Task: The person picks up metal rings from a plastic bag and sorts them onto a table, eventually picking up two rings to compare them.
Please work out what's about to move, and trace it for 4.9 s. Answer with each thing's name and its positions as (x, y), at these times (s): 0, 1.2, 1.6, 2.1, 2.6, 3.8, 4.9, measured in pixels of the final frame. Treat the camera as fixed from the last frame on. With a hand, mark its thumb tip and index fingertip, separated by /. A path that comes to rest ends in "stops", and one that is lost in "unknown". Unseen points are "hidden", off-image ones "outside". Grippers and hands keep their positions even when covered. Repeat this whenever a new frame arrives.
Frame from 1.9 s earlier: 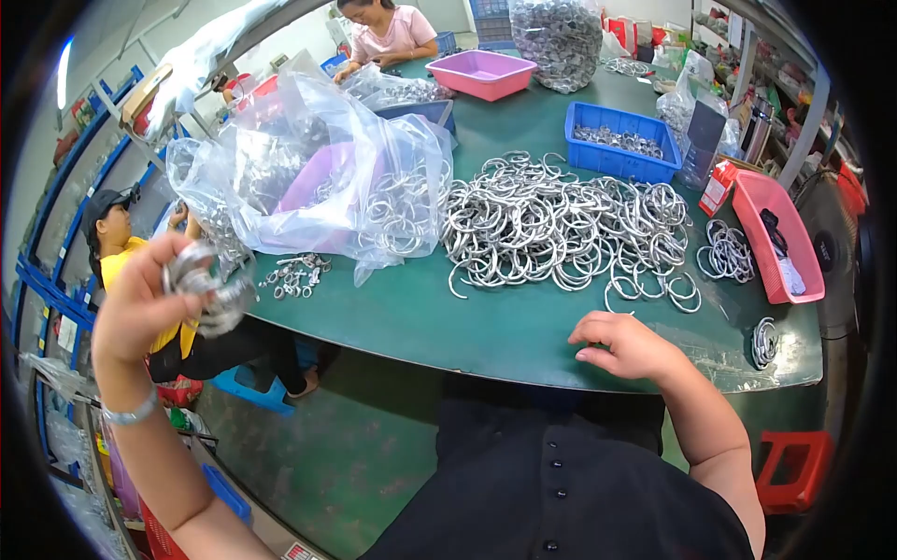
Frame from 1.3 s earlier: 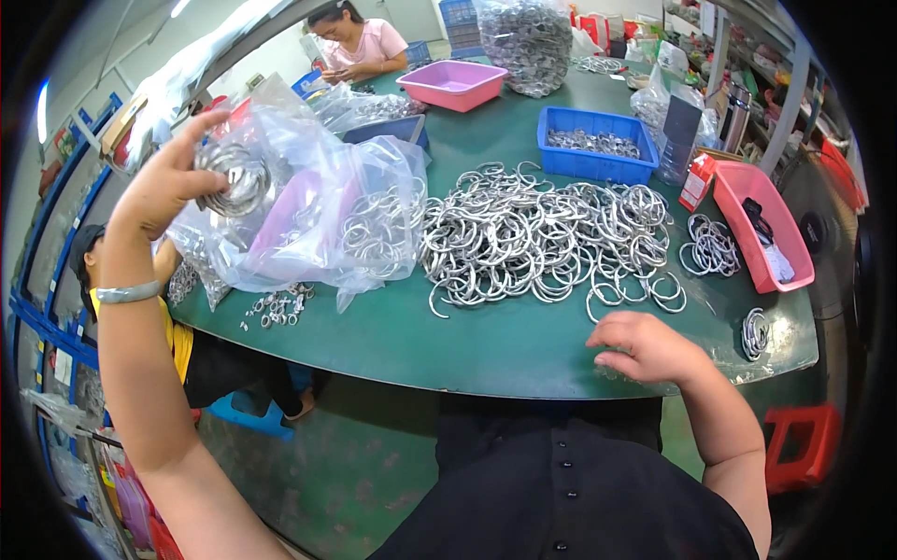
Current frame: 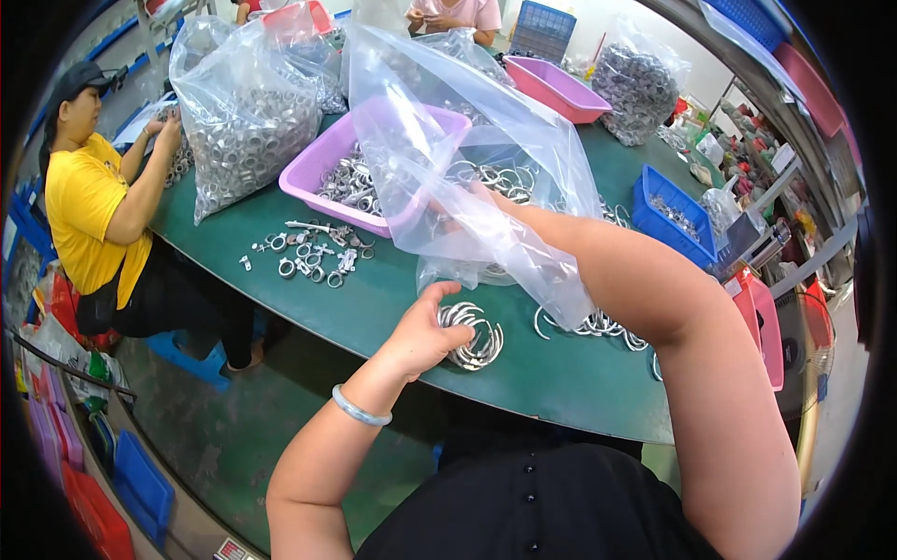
stacked bundle of silver rings: (469, 336) (465, 338) (461, 335) (455, 329) (447, 329) (445, 324) (420, 312)
large clear plastic bag: (476, 175) (466, 185) (469, 189) (506, 194) (509, 185) stops
tangled clump of silver rings: (493, 196) (492, 218) (498, 190) (510, 154) (527, 112) (617, 9) (794, 340)
left hand: (470, 333)/(460, 290) (467, 334)/(460, 298) (463, 330)/(452, 289) (457, 325)/(442, 282) (450, 327)/(436, 284) (444, 310)/(441, 282) (419, 299)/(418, 270)
right hand: (455, 233)/(434, 215) (472, 212)/(453, 203) (496, 166)/(475, 154) (503, 119)/(473, 102) (514, 60)/(485, 56) outside (824, 334)/(813, 313)

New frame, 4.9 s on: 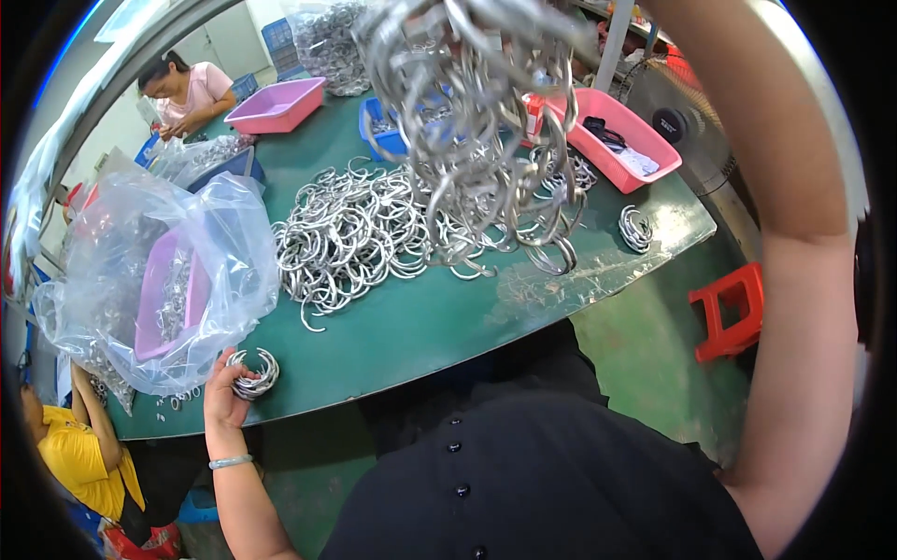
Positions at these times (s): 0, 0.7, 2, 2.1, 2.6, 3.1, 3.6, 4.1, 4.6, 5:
large clear plastic bag: (175, 280) (175, 280) (175, 280) (175, 280) (175, 280) (175, 280) (175, 280) (175, 280) (175, 280) (170, 316)
tangled clump of silver rings: (479, 133) (476, 266) (480, 276) (480, 272) (477, 280) (473, 275) (471, 274) (467, 283) (462, 297) (462, 297)
right hand: (522, 71)/(469, 75) (483, 239)/(464, 230) (439, 318)/(410, 313) (436, 319)/(407, 313) (452, 314)/(403, 311) (450, 336)/(435, 330) (470, 383)/(431, 360) (484, 341)/(458, 339) (504, 367)/(485, 367) (182, 287)/(170, 292)

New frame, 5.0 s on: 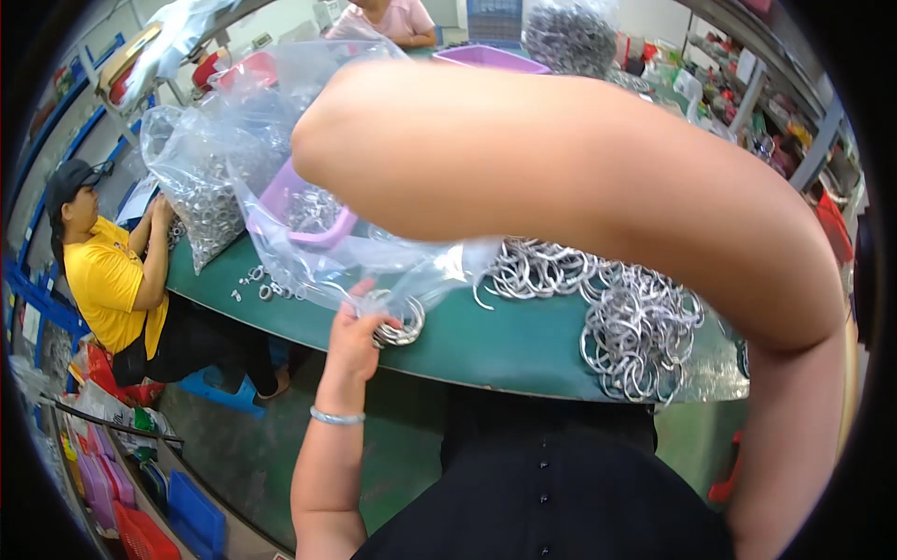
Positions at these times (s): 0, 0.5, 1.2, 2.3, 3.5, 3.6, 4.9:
stacked bundle of silver rings: (395, 318) (413, 332) (407, 341) (356, 353) (423, 192) (419, 186) (432, 188)
large clear plastic bag: (357, 210) (408, 210) (410, 253) (391, 257) (438, 233) (441, 224) (430, 159)
small bunch of open silver rings: hidden (424, 231) (427, 240) (397, 231) (484, 162) (487, 163) (702, 381)
left hand: (384, 313)/(373, 281) (405, 303)/(410, 288) (399, 315)/(404, 289) (364, 329)/(359, 292) (428, 173)/(425, 154) (421, 163)/(412, 146) (507, 440)/(510, 424)
right hand: (452, 199)/(429, 195) (448, 210)/(446, 209) (459, 215)/(457, 211) (390, 218)/(386, 214) (501, 158)/(487, 155) (500, 154)/(487, 152) (714, 362)/(711, 345)

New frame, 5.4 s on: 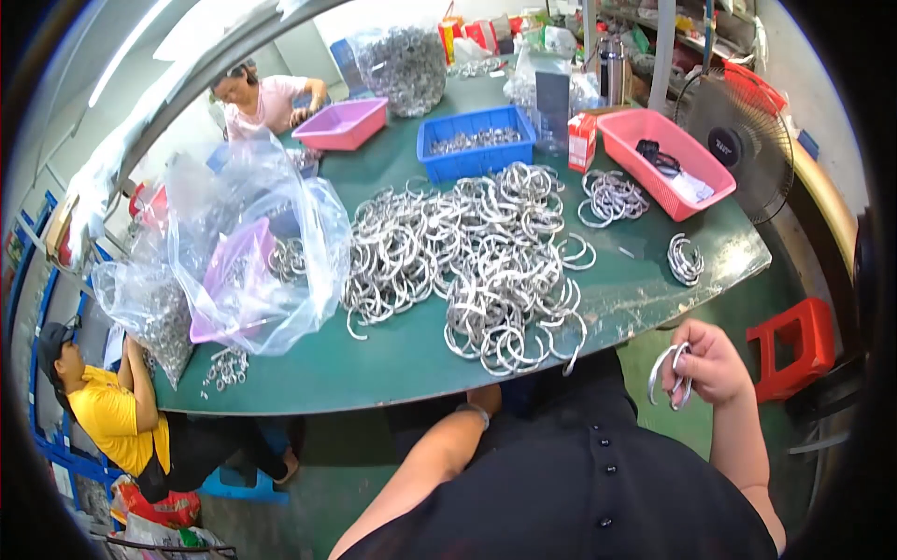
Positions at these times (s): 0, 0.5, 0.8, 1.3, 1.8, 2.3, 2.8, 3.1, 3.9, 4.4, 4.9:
small bunch of open silver rings: (671, 375) (625, 372) (587, 371) (606, 352) (549, 366) (497, 387) (465, 401) (439, 391) (453, 412) (422, 404) (435, 404)
open silver ring: (462, 409) (463, 426) (464, 435) (531, 414) (508, 390) (471, 414) (438, 421) (426, 422) (450, 436) (418, 438) (442, 437)
open silver ring: hidden hidden hidden hidden hidden (526, 414) (502, 428) (522, 408) (458, 394) (448, 385) (456, 384)
left hand: (503, 380)/(501, 361) (492, 385)/(490, 373) (433, 436)/(436, 440) (464, 397)/(470, 401) (450, 383)/(457, 388) (420, 387)/(435, 396) (423, 394)/(433, 401) (418, 401)/(426, 408) (443, 409)/(453, 414) (421, 408)/(427, 409) (426, 400)/(434, 410)
right hand: (677, 359)/(679, 350) (642, 360)/(638, 354) (605, 367)/(600, 368) (623, 352)/(610, 358) (557, 367)/(546, 377) (503, 399)/(494, 391) (494, 402)/(469, 390) (505, 386)/(490, 376) (464, 380)/(448, 364) (488, 378)/(469, 352) (483, 385)/(473, 391)

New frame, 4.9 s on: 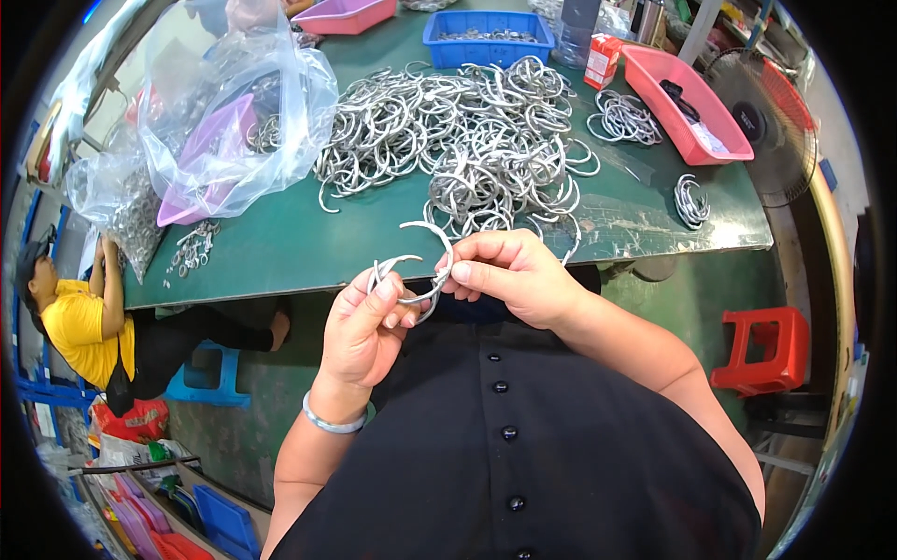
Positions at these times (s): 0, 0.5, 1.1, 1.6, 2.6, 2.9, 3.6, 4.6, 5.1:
small bunch of open silver rings: (398, 284) (402, 283) (191, 107) hidden hidden hidden hidden hidden hidden
open silver ring: (395, 290) (402, 290) (191, 107) hidden hidden hidden hidden hidden hidden
open silver ring: (425, 262) (430, 257) (567, 257) (562, 262) (562, 258) (566, 266) (597, 257) (545, 248) (492, 237)
open silver ring: hidden hidden hidden (554, 238) (561, 230) (567, 236) (601, 222) (551, 244) (495, 224)
left hand: (387, 278)/(395, 291) (389, 274)/(403, 284) (187, 110)/(181, 109) (502, 291)/(513, 231) (532, 249)/(537, 228) (528, 250)/(527, 232) (540, 228)/(540, 211) (527, 268)/(532, 262) (456, 229)/(474, 243)
right hand: (457, 266)/(445, 273) (463, 260)/(449, 271) (570, 223)/(561, 213) (579, 269)/(572, 250) (577, 253)/(575, 244) (584, 260)/(577, 249) (611, 251)/(607, 243) (559, 244)/(562, 234) (523, 226)/(497, 193)

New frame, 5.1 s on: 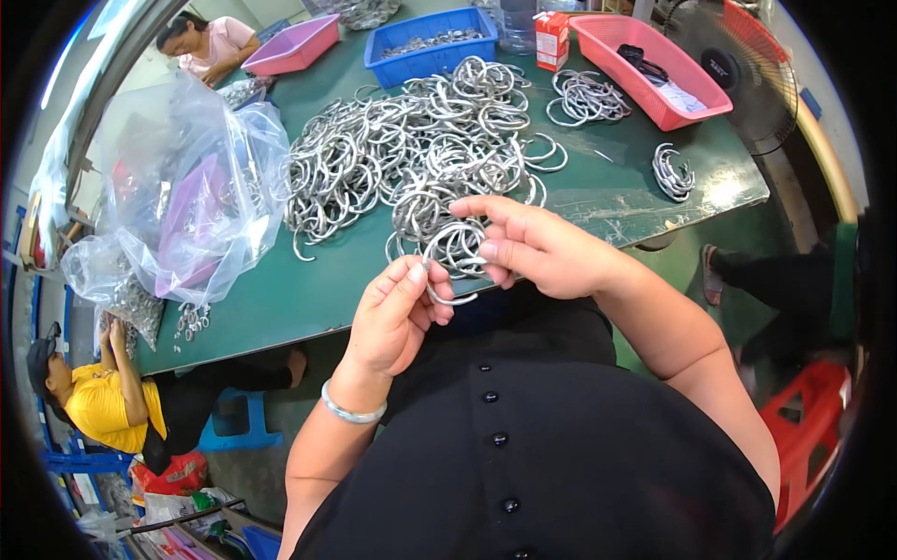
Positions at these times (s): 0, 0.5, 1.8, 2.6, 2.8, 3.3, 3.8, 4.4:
open silver ring: (455, 266) (436, 254) (395, 250) (379, 245) (384, 247) (234, 228) hidden hidden
open silver ring: (457, 252) (439, 248) (419, 238) (385, 245) (390, 248) (239, 227) hidden hidden
left hand: (418, 265)/(439, 275) (391, 261)/(425, 272) (388, 260)/(403, 258) (375, 266)/(384, 262) (377, 266)/(387, 268) (239, 219)/(244, 218) (252, 207)/(237, 185) (409, 233)/(390, 206)
right hand: (484, 249)/(454, 218) (459, 249)/(433, 211) (447, 221)/(438, 219) (436, 220)/(421, 205) (431, 234)/(416, 220) (471, 217)/(462, 205) (561, 197)/(556, 185) (498, 196)/(506, 187)

